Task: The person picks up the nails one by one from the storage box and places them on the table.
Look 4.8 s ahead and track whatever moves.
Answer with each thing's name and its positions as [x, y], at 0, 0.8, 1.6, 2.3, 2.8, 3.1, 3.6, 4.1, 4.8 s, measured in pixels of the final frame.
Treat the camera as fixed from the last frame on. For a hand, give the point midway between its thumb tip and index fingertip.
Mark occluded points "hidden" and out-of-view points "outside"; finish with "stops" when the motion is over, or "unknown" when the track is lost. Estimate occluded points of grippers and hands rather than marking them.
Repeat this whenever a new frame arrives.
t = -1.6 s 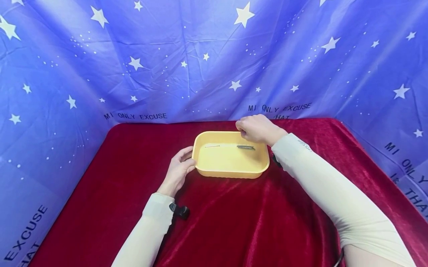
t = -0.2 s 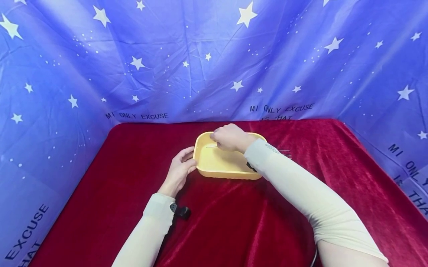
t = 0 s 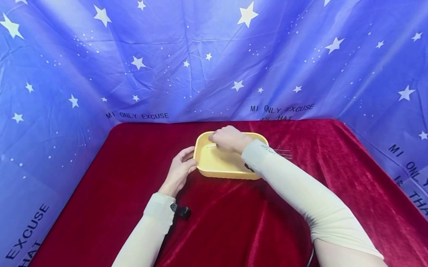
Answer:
thin metal nail: [213, 147] [211, 147] [212, 151] [212, 150] [217, 149] [219, 146] [222, 141] [228, 140] [243, 142]
right hand: [223, 143] [222, 148] [221, 149] [220, 149] [225, 147] [228, 145] [231, 140] [238, 139] [254, 143]

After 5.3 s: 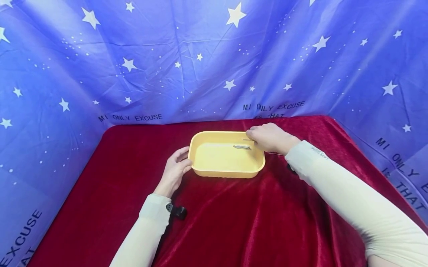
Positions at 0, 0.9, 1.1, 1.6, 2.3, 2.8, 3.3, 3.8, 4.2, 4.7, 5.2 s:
thin metal nail: [248, 139] [267, 142] [269, 143] [273, 146] [272, 147] [272, 146] [272, 147] [272, 147] [270, 147] [270, 147] hidden
right hand: [261, 141] [280, 145] [284, 146] [288, 153] [287, 158] [287, 159] [287, 159] [287, 158] [285, 156] [280, 154] [274, 153]

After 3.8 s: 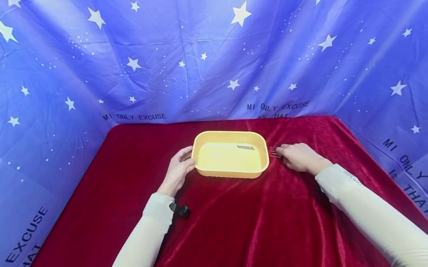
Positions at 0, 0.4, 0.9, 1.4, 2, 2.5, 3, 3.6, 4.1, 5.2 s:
right hand: [291, 159] [289, 156] [285, 154] [278, 154] [273, 151] stops

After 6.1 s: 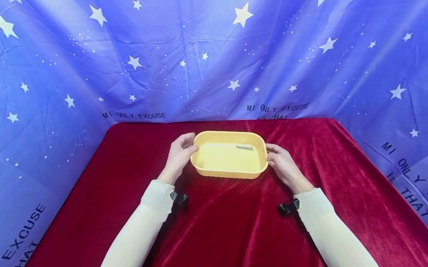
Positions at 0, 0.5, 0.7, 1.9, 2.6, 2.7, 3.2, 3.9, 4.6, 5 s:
left hand: [202, 141] [223, 135] [233, 135] [258, 139] [252, 147] stops

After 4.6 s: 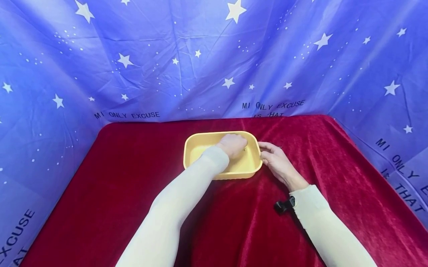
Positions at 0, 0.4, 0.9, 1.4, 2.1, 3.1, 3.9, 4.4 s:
thin metal nail: hidden hidden [245, 148] [244, 143] [224, 144] [186, 141] [172, 151] [172, 155]
left hand: [246, 148] [246, 149] [248, 147] [246, 145] [222, 143] [185, 143] [173, 152] [173, 157]

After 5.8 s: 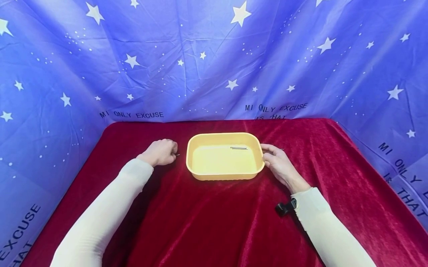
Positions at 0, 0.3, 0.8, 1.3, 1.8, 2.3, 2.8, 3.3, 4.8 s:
left hand: [178, 155] [180, 151] [187, 143] [198, 140] [212, 138] [225, 139] [234, 141] [239, 143] [243, 149]

